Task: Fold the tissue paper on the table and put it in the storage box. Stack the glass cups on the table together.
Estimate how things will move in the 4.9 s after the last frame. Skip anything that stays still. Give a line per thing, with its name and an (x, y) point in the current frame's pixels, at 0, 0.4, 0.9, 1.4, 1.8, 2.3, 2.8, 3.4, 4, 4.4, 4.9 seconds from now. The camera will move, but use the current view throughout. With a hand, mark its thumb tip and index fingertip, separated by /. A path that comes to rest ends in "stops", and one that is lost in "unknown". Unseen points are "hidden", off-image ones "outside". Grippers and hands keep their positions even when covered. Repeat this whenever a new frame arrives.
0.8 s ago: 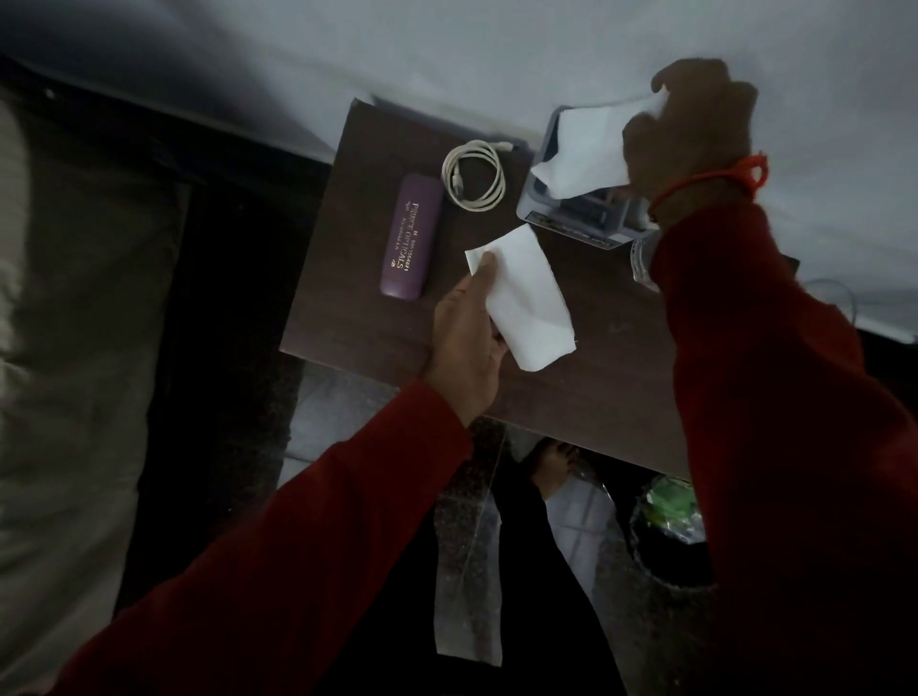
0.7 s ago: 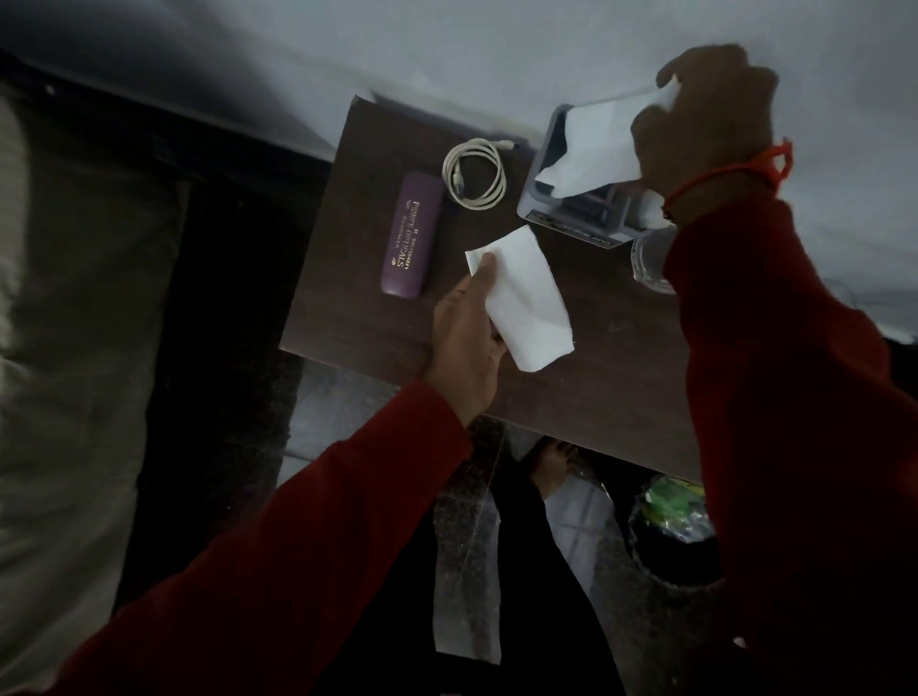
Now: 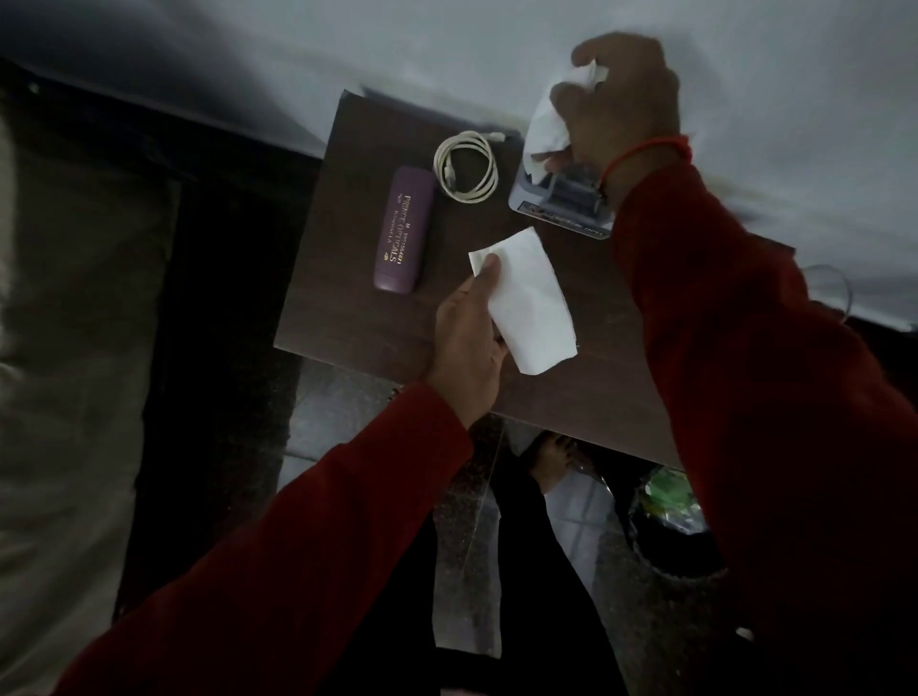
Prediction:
folded white tissue paper: (549, 122) (549, 143) (540, 121) stops
folded white tissue paper: (528, 301) (523, 302) (511, 257) (553, 203) (647, 113) (631, 112) (617, 110) stops
tall clear drinking glass: (823, 293) (823, 293) (823, 293) (823, 293) (823, 293) (823, 293) (823, 293) (823, 293) (880, 327) outside (817, 279)
left hand: (497, 265)/(520, 268) (493, 265)/(515, 267) (479, 242)/(495, 235) (511, 198)/(541, 177) (498, 196)/(507, 192) (494, 246)/(521, 245) (497, 254)/(528, 253) (534, 254)/(536, 251) (595, 294)/(605, 281) (602, 301)/(610, 288) (578, 298)/(582, 285)
right hand: (569, 88)/(576, 60) (549, 145)/(557, 108) (522, 188)/(546, 176) (579, 218)/(592, 197) (715, 88)/(694, 84) unknown

